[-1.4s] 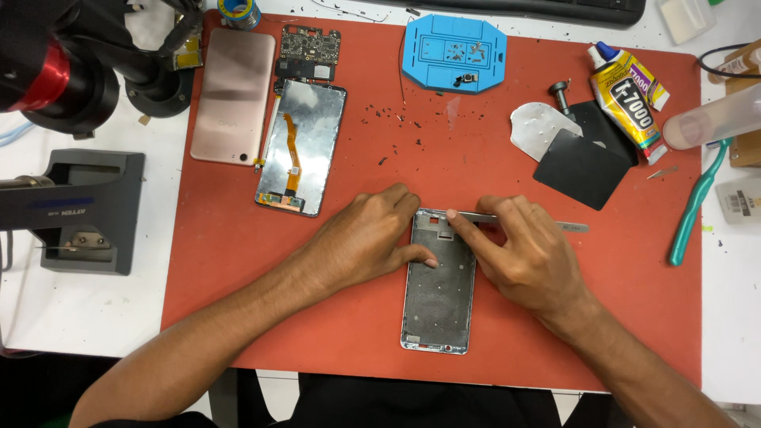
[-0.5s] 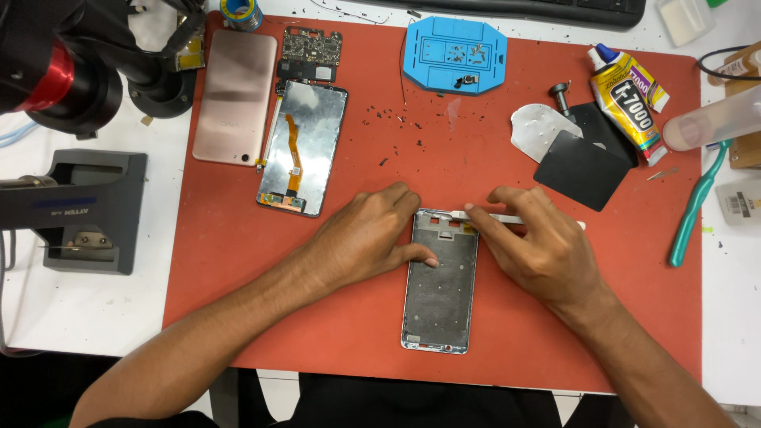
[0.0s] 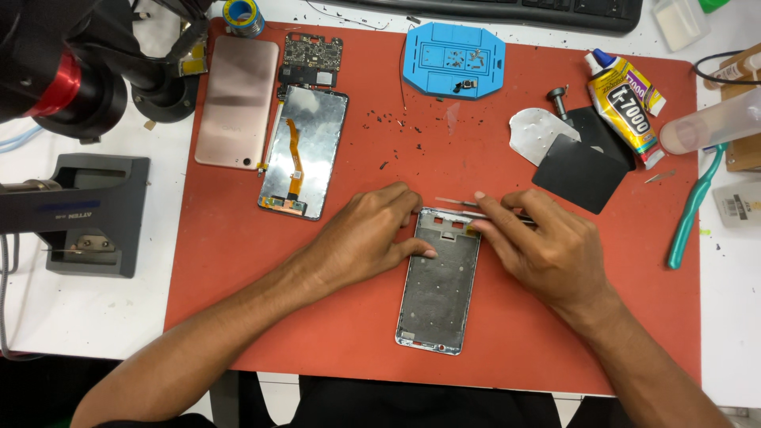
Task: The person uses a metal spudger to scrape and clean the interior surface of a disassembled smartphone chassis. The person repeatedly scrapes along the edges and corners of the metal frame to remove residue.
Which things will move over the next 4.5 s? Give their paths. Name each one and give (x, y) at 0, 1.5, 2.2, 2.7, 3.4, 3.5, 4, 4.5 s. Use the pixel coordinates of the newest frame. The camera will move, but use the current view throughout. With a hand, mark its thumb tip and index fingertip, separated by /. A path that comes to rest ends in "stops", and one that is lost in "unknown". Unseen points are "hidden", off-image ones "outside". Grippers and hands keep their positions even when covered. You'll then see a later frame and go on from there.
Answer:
metal smartphone chassis: (439, 282) (440, 283) (442, 282) (441, 282) (421, 281) (421, 280) (413, 272) (397, 261)
left hand: (425, 253)/(419, 214) (432, 220)/(439, 207) (406, 170)/(385, 180) (435, 258)/(415, 219) (417, 242)/(425, 219) (415, 239)/(426, 217) (418, 220)/(432, 209) (421, 213)/(431, 214)
right hand: (483, 215)/(485, 199) (479, 213)/(485, 208) (484, 213)/(487, 208) (483, 216)/(488, 220) (476, 217)/(479, 224) (475, 215)/(478, 221) (478, 214)/(483, 210) (481, 212)/(484, 215)

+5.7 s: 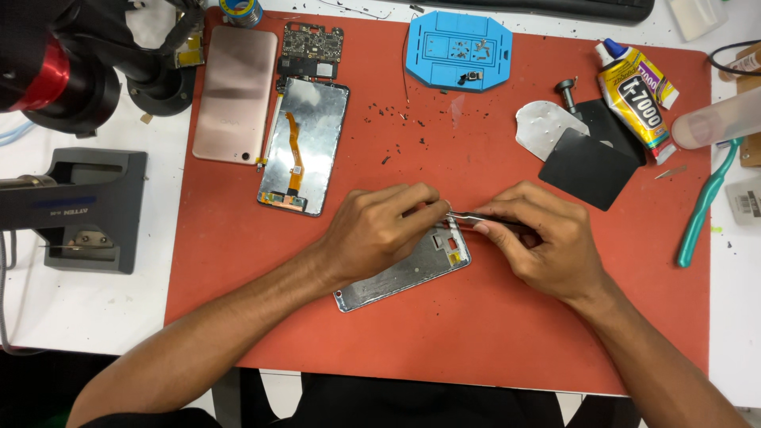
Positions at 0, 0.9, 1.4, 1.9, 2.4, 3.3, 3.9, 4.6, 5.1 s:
metal smartphone chassis: (397, 258) (395, 260) (388, 251) stops
metal tweezers-like spudger: (521, 225) (526, 222) (512, 215) (512, 213) (517, 213) stops
left hand: (435, 211)/(444, 210) (434, 267)/(410, 205) (412, 284)/(425, 216) stops
right hand: (476, 215)/(477, 211) (488, 211)/(488, 213) (485, 207)/(487, 217) (497, 206)/(481, 212) (498, 208)/(501, 210) (506, 202)/(511, 192) (506, 191)/(511, 202) (503, 203)/(502, 188) (494, 206)/(501, 198)

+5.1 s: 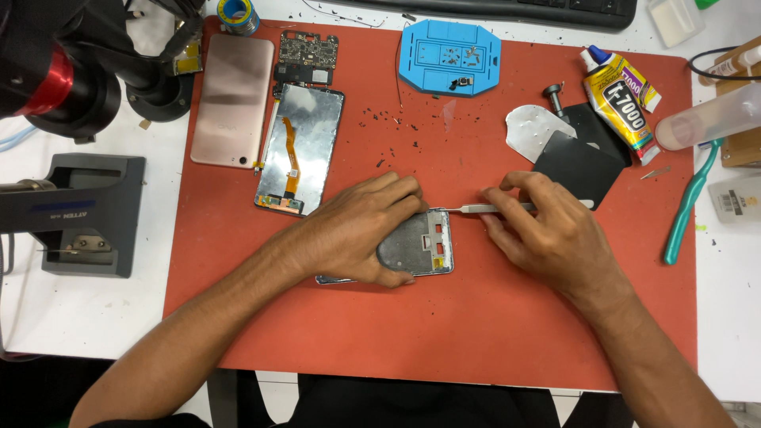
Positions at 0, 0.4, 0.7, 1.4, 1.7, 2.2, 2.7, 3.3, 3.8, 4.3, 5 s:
metal smartphone chassis: (383, 246) (382, 246) (383, 247) (382, 247) (384, 246) (392, 249) (392, 248) (393, 250) (392, 250) (401, 249) (399, 250)
metal tweezers-like spudger: (511, 207) (510, 216) (508, 206) (512, 216) (511, 206) (514, 230) (522, 256) (528, 221) (520, 230) (529, 233) (513, 229)
left hand: (408, 281)/(421, 218) (408, 282)/(421, 218) (407, 281)/(420, 219) (409, 283)/(422, 220) (408, 282)/(421, 220) (446, 250)/(450, 219) (446, 266)/(437, 271) (402, 168)/(388, 183) (411, 288)/(408, 220) (400, 288)/(409, 232) (398, 287)/(409, 232)
right hand: (487, 205)/(494, 198) (500, 201)/(507, 223) (495, 199)/(493, 203) (502, 208)/(510, 220) (477, 211)/(486, 190) (469, 230)/(465, 220) (468, 263)/(493, 268) (476, 222)/(474, 202) (477, 227)/(477, 225) (484, 225)/(487, 234) (487, 220)/(463, 227)

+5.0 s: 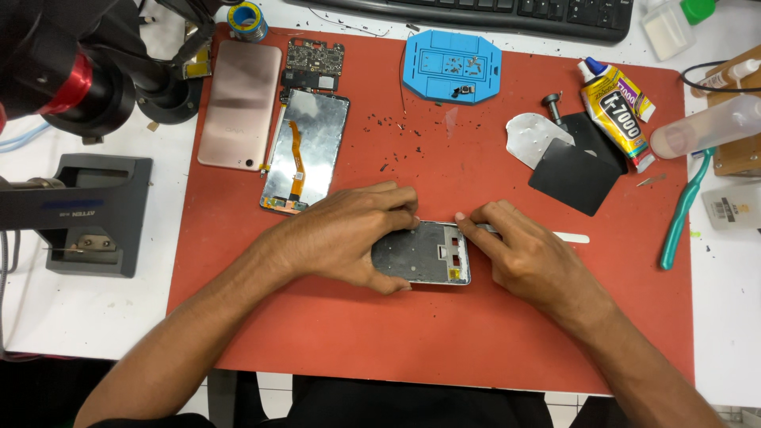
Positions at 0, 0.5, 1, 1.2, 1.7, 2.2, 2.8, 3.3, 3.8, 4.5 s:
metal smartphone chassis: (402, 251) (400, 253) (399, 253) (399, 253) (396, 252) (397, 253) (397, 252) (399, 254) (419, 252) (420, 249)
metal tweezers-like spudger: (514, 232) (523, 236) (527, 218) (519, 226) (522, 235) (523, 235) (519, 234) (511, 230) (534, 237) (527, 238)
left hand: (401, 288)/(412, 234) (398, 292)/(411, 233) (399, 300)/(401, 239) (400, 302)/(408, 230) (396, 302)/(396, 224) (398, 301)/(396, 226) (400, 299)/(401, 236) (408, 291)/(414, 232) (400, 294)/(369, 216) (399, 293)/(379, 223)
right hand: (488, 224)/(464, 230) (495, 229)/(469, 232) (506, 213)/(480, 209) (483, 224)/(470, 213) (485, 227)/(490, 228) (490, 230)/(494, 231) (479, 230)/(479, 226) (470, 225)/(464, 222) (488, 231)/(489, 229) (489, 232)/(489, 232)

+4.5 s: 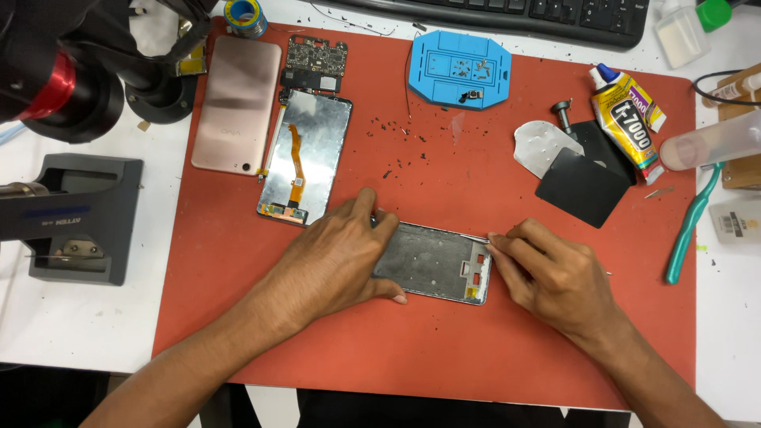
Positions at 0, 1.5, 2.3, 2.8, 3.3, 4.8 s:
metal tweezers-like spudger: (535, 253) (514, 242) (520, 247) (522, 250) (523, 251) (538, 243)
left hand: (401, 304)/(382, 231) (400, 303)/(387, 229) (403, 301)/(386, 229) (407, 304)/(387, 230) (419, 313)/(379, 231) (397, 308)/(389, 221)
right hand: (496, 245)/(496, 245) (498, 232)/(472, 228) (493, 242)/(478, 238) (483, 243)/(475, 236) (488, 246)/(485, 236) (508, 237)/(505, 232)

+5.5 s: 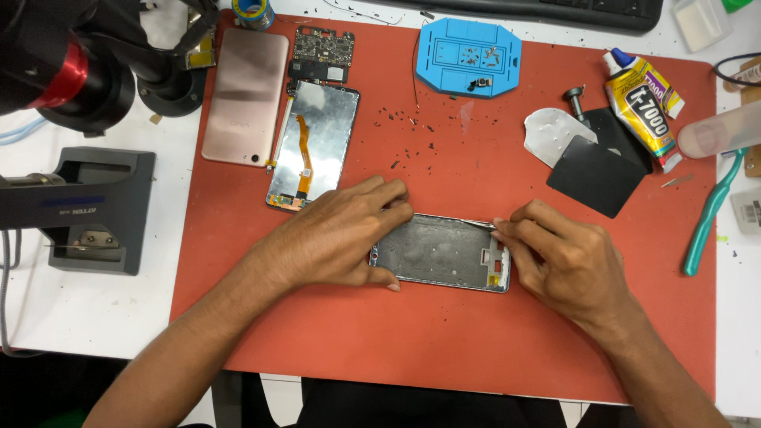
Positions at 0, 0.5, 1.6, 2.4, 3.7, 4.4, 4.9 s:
metal tweezers-like spudger: (535, 237) (526, 235) (515, 233) (507, 234) stops
right hand: (505, 226)/(503, 228) (486, 221)/(495, 230) (477, 222)/(485, 229) (469, 220)/(472, 231) (479, 233)/(473, 231) (478, 224)/(482, 222) (485, 226)/(487, 226)

